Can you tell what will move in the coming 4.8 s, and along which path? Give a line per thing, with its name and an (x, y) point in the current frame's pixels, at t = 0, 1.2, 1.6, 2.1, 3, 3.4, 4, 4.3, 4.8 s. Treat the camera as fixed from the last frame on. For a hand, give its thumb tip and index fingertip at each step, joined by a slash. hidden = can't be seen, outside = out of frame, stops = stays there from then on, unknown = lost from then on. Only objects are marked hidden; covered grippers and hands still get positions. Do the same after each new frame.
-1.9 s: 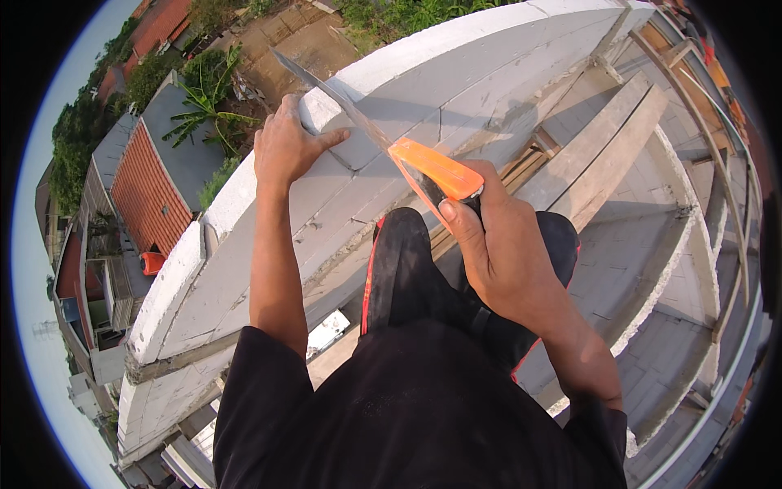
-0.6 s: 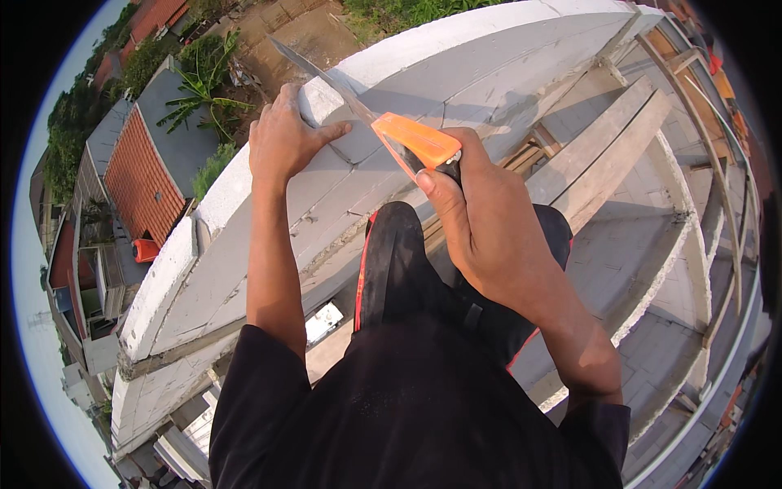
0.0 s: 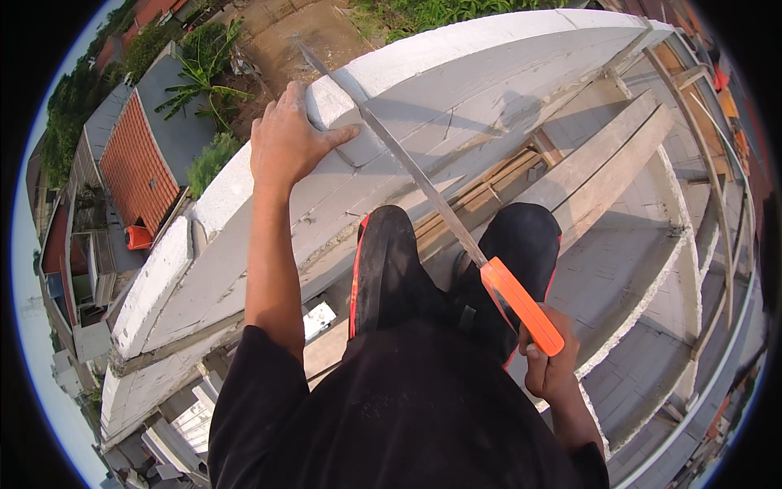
hand saw with orange handle: (455, 224) (401, 147) (395, 140) (407, 155) (423, 153) (429, 160) (401, 159) (451, 222) (464, 236)
left hand: (354, 130)/(302, 90) (354, 129)/(304, 91) (353, 131)/(305, 92) (356, 130)/(305, 94) (377, 121)/(328, 86) (378, 118)/(332, 84) (357, 131)/(311, 85) (353, 132)/(306, 88) (347, 131)/(298, 91)
right hand: (518, 323)/(520, 288) (454, 236)/(464, 200) (454, 236)/(463, 202) (455, 248)/(467, 212) (543, 229)/(519, 203) (553, 214)/(522, 200) (498, 234)/(471, 205) (528, 338)/(513, 287) (509, 336)/(516, 304)

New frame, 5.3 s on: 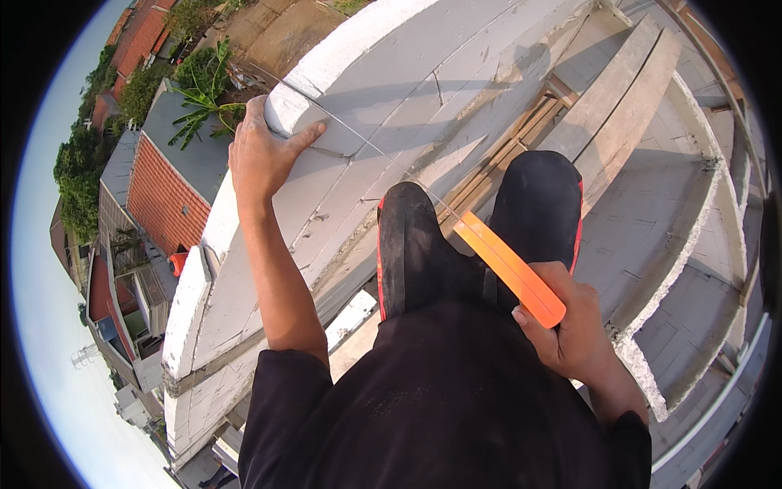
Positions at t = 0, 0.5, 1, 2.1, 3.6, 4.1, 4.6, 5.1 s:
hand saw with orange handle: (437, 199) (399, 170) (394, 154) (405, 176) (376, 54) (380, 84) (416, 78) (404, 78)
left hand: (321, 130)/(267, 106) (328, 125)/(273, 98) (328, 127)/(273, 97) (324, 131)/(271, 103) (323, 120)/(273, 96) (328, 118)/(281, 84) (325, 114)/(280, 84) (331, 109)/(278, 86)
right hand: (498, 299)/(507, 257) (466, 243)/(471, 216) (476, 235)/(474, 219) (479, 271)/(481, 241) (506, 170)/(487, 105) (469, 191)/(470, 134) (477, 202)/(490, 149) (481, 181)/(473, 138)

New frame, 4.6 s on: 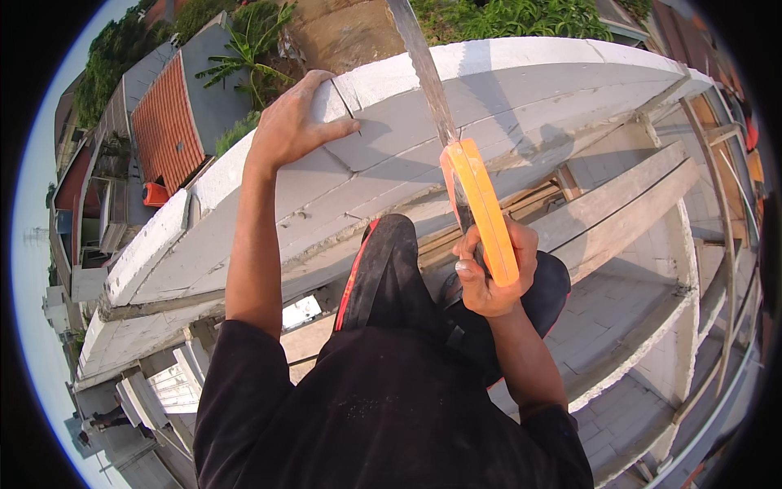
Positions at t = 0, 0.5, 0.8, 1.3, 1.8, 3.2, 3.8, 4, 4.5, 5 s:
hand saw with orange handle: (450, 134) (439, 129) (400, 141) (398, 133) (403, 114) (423, 160) (405, 111) (436, 199) (448, 227) (450, 212)
right hand: (455, 260)/(484, 219) (466, 243)/(474, 205) (448, 242)/(457, 200) (444, 240)/(454, 199) (457, 200)/(461, 172) (503, 261)/(493, 215) (470, 191)/(469, 170) (482, 309)/(489, 271) (493, 351)/(500, 305) (504, 317)/(502, 273)

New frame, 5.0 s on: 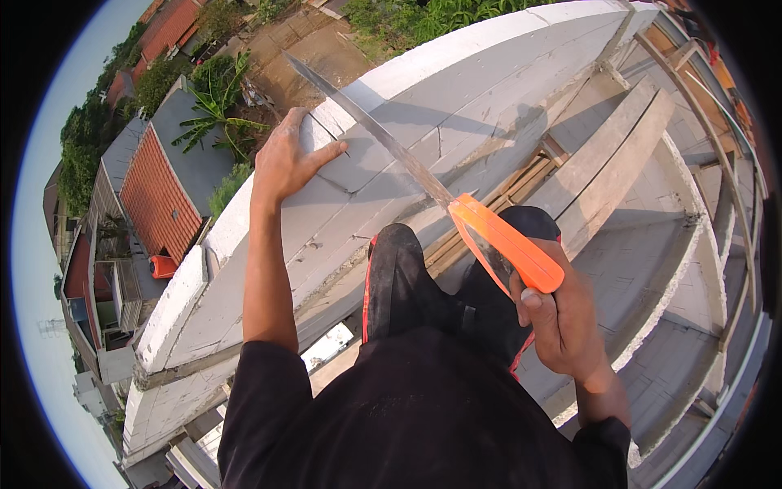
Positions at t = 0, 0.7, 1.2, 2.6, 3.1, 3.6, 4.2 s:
hand saw with orange handle: (441, 197) (429, 193) (618, 194) (551, 217) stops
black and yellow tape measure: hidden hidden (544, 234) hidden hidden hidden (449, 151)
left hand: (344, 145)/(308, 114) (345, 144)/(306, 114) (326, 142)/(294, 112) (342, 160)/(301, 124) (354, 151)/(315, 123) (357, 124)/(340, 100) (338, 139)/(303, 111)
right hand: (517, 277)/(505, 241) (488, 294)/(495, 258) (582, 236)/(592, 237) (520, 225)/(523, 211) (497, 198)/(500, 183) (516, 190)/(526, 182) (521, 164)/(473, 104)

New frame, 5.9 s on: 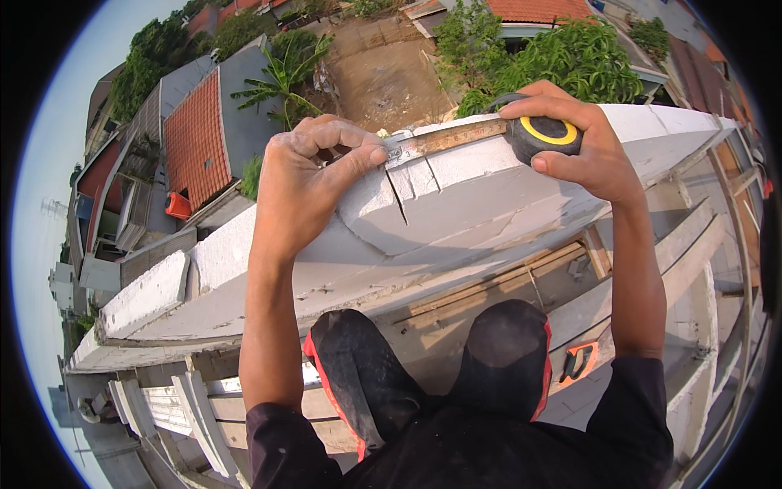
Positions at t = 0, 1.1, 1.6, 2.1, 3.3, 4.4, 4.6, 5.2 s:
hand saw with orange handle: (586, 353) (586, 353) (586, 353) (586, 353) (628, 324) hidden hidden hidden
black and yellow tape measure: (544, 133) (551, 139) (577, 283) (608, 303) stops
left hand: (382, 155)/(375, 151) (380, 158)/(372, 152) (376, 206)/(354, 148) (372, 201)/(331, 130) (411, 234)/(362, 142) (377, 158)/(356, 180) (377, 161)/(357, 184) (384, 163)/(358, 186)
right hand: (538, 168)/(513, 121) (534, 176)/(516, 118) (532, 299)/(545, 239) (596, 299)/(613, 297) (607, 365)/(608, 374) (649, 306)/(610, 225) (667, 320)/(619, 223) (591, 306)/(603, 282)

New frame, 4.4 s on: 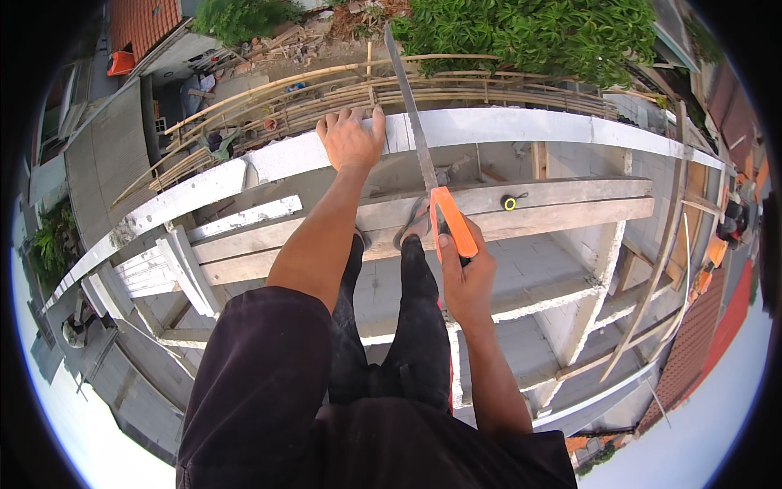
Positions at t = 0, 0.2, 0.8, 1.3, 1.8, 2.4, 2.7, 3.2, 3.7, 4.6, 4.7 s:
hand saw with orange handle: (428, 169) (408, 124) (405, 112) (384, 81) (399, 105) (428, 206) (409, 133) (429, 179) (434, 210) (432, 212) (422, 181)
right hand: (442, 240)/(451, 215) (442, 244)/(450, 218) (433, 233)/(446, 225) (432, 227)/(439, 230) (433, 251)/(443, 259) (453, 332)/(463, 332) (433, 272)/(442, 278) (445, 295)/(453, 303) (453, 323)/(456, 323) (455, 322)/(456, 321) (445, 298)/(446, 298)

